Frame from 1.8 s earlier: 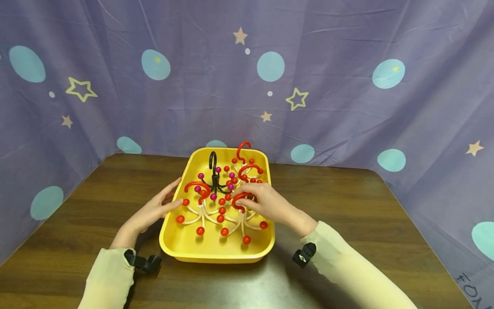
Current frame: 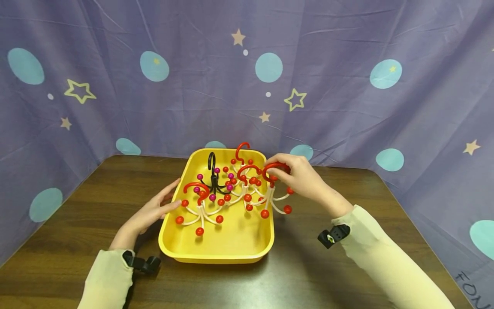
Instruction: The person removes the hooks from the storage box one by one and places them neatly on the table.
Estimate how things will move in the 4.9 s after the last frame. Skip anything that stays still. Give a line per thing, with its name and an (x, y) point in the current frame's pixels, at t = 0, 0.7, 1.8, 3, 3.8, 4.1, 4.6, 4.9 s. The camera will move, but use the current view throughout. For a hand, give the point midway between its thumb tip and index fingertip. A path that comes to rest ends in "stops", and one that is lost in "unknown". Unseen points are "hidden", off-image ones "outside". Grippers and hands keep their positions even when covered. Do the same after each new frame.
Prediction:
white multi-prong hanger with red hook: (270, 191) (291, 182) (298, 178) stops
right hand: (260, 169) (281, 160) (290, 157) (289, 156) (263, 157) (251, 162) (240, 169) (239, 171)

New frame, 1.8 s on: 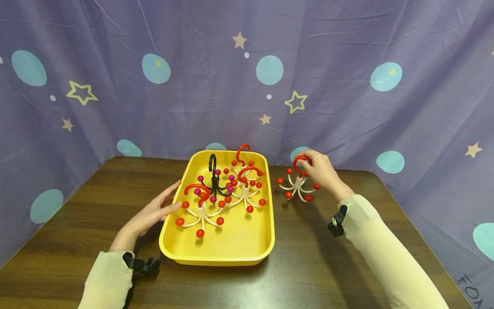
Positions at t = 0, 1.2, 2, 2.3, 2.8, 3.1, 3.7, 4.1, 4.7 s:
right hand: (291, 159) (290, 158) (264, 159) (252, 164) (240, 171) (239, 172) (238, 170) (237, 171) (240, 166)

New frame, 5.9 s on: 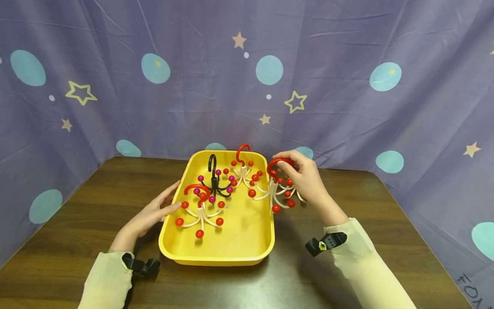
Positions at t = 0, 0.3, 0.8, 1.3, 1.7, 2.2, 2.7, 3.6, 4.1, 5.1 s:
white multi-prong hanger with red hook: (273, 187) (284, 188) (298, 192) (300, 195) (301, 197) stops
right hand: (270, 161) (281, 162) (295, 166) (297, 171) (297, 174) (298, 177) (297, 177) (273, 168) (258, 166) (217, 165)

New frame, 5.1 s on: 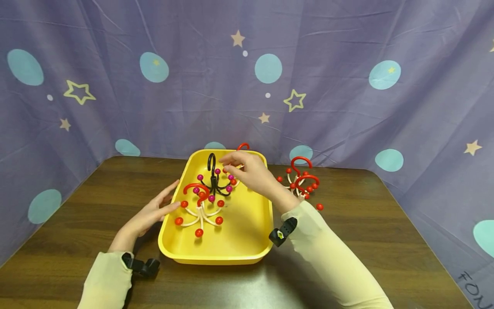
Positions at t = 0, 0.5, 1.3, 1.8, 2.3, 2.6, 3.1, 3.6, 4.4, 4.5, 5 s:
white multi-prong hanger with red hook: (201, 211) (201, 211) (201, 212) (202, 211) (205, 210) (210, 207) (214, 204) (226, 202) (253, 199) (258, 200) (276, 204)
right hand: (216, 165) (193, 178) (187, 190) (187, 190) (187, 190) (190, 186) (198, 181) (214, 176) (247, 170) (252, 170) (274, 173)

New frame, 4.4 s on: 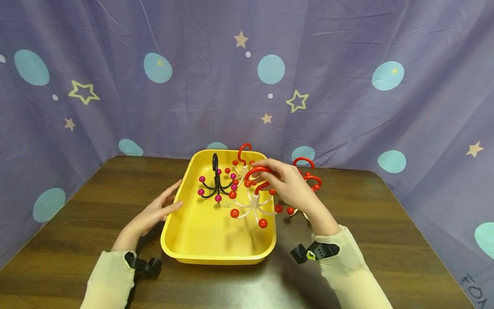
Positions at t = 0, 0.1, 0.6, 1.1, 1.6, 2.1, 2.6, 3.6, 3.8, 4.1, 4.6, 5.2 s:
white multi-prong hanger with red hook: (255, 200) (259, 201) (278, 205) (298, 214) (306, 221) stops
right hand: (249, 171) (254, 171) (276, 174) (296, 184) (302, 194) (302, 195) (303, 200) (299, 193) (291, 190) (275, 184) (253, 170) (227, 157)

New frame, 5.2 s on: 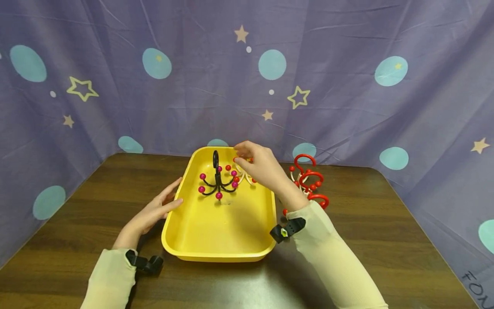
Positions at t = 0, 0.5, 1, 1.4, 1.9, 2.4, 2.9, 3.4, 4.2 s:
black multi-prong hanger with magenta tips: (218, 179) (218, 179) (218, 179) (218, 179) (218, 179) (221, 181) (221, 180) (233, 173) (267, 159)
right hand: (228, 154) (214, 153) (208, 153) (203, 154) (207, 155) (207, 157) (206, 154) (218, 146) (256, 129)

